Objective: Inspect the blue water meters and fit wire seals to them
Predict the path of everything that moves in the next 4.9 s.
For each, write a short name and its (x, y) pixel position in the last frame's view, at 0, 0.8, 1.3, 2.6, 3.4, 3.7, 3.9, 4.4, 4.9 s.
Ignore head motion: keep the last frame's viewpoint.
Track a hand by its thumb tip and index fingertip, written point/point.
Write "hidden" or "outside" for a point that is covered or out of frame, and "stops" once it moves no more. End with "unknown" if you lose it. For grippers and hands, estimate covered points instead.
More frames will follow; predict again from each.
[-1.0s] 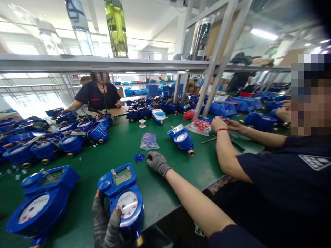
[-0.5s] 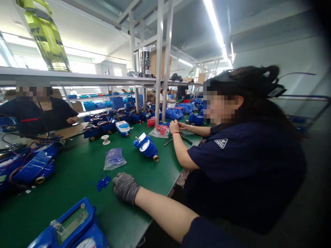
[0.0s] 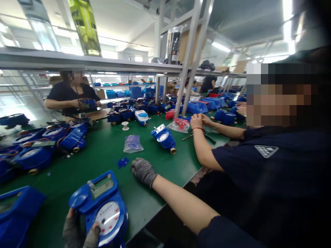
blue water meter: (102, 210) (99, 210) (94, 215) (106, 206) (103, 206) (103, 205) (102, 208) (99, 209) (100, 209)
left hand: (98, 213)/(78, 198) (97, 230)/(71, 210) (98, 230)/(69, 211) (118, 224)/(77, 217) (110, 227)/(81, 214) (110, 231)/(79, 216) (84, 231)/(77, 212) (81, 211)/(77, 225) (83, 209)/(80, 226)
right hand: (133, 167)/(133, 167) (84, 220)/(86, 219) (81, 229)/(74, 231) (136, 165)/(134, 161) (128, 160)/(125, 158) (127, 161)/(127, 161) (123, 161)/(124, 159) (95, 198)/(94, 179) (96, 198)/(95, 179)

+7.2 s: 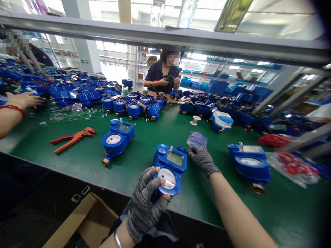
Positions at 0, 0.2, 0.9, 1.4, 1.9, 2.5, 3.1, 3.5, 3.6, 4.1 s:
blue water meter: (169, 171) (170, 171) (166, 174) (166, 174) (165, 174) (167, 172) (159, 161) (161, 163) stops
left hand: (164, 195)/(163, 183) (164, 194)/(163, 183) (164, 194)/(158, 181) (165, 195)/(158, 182) (169, 196)/(159, 181) (165, 190)/(158, 171) (158, 173)/(152, 160) (156, 176)/(153, 163) (158, 176)/(154, 164) (159, 174)/(153, 163)

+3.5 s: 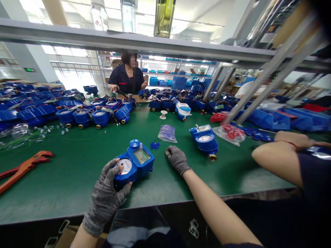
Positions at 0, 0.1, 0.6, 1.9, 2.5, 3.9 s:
blue water meter: (133, 164) (134, 164) (136, 164) (135, 165) (136, 172) (135, 171)
left hand: (128, 179)/(122, 167) (129, 178)/(122, 168) (131, 176)/(122, 167) (129, 176)/(121, 168) (123, 158)/(123, 153) (128, 151)/(130, 144)
right hand: (168, 150)/(167, 151) (171, 148)/(169, 150) (163, 158)/(163, 158) (151, 173)/(150, 180) (163, 143)/(159, 140) (157, 176)/(156, 178)

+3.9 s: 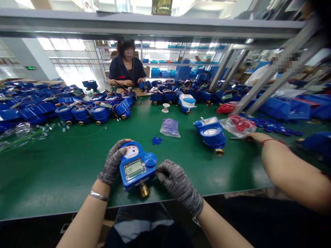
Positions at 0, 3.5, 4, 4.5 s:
blue water meter: (137, 167) (14, 162) stops
right hand: (159, 173)/(157, 176) (163, 144)/(161, 143) (164, 144)/(164, 146) (162, 144)/(161, 147)

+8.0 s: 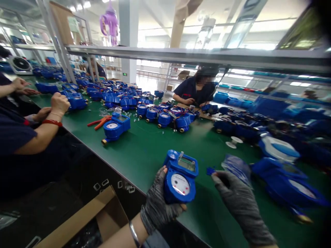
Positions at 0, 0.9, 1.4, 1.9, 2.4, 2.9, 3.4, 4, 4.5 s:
left hand: (187, 209)/(168, 171) (185, 206)/(168, 170) (183, 202)/(169, 171) (182, 203)/(169, 170) (180, 203)/(168, 171) (181, 204)/(169, 171) (181, 203)/(168, 171) (180, 202)/(167, 170) (180, 200)/(161, 167)
right hand: (214, 177)/(213, 176) (171, 177)/(170, 175) (201, 160)/(196, 157) unknown

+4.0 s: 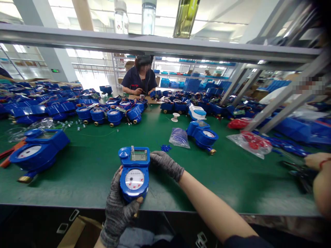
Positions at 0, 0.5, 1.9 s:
blue water meter: (134, 174) (132, 174) (143, 166)
left hand: (139, 195)/(121, 172) (136, 195)/(112, 173) (129, 153)/(129, 150)
right hand: (149, 156)/(148, 161) (152, 164)/(151, 173) (178, 159)/(175, 157)

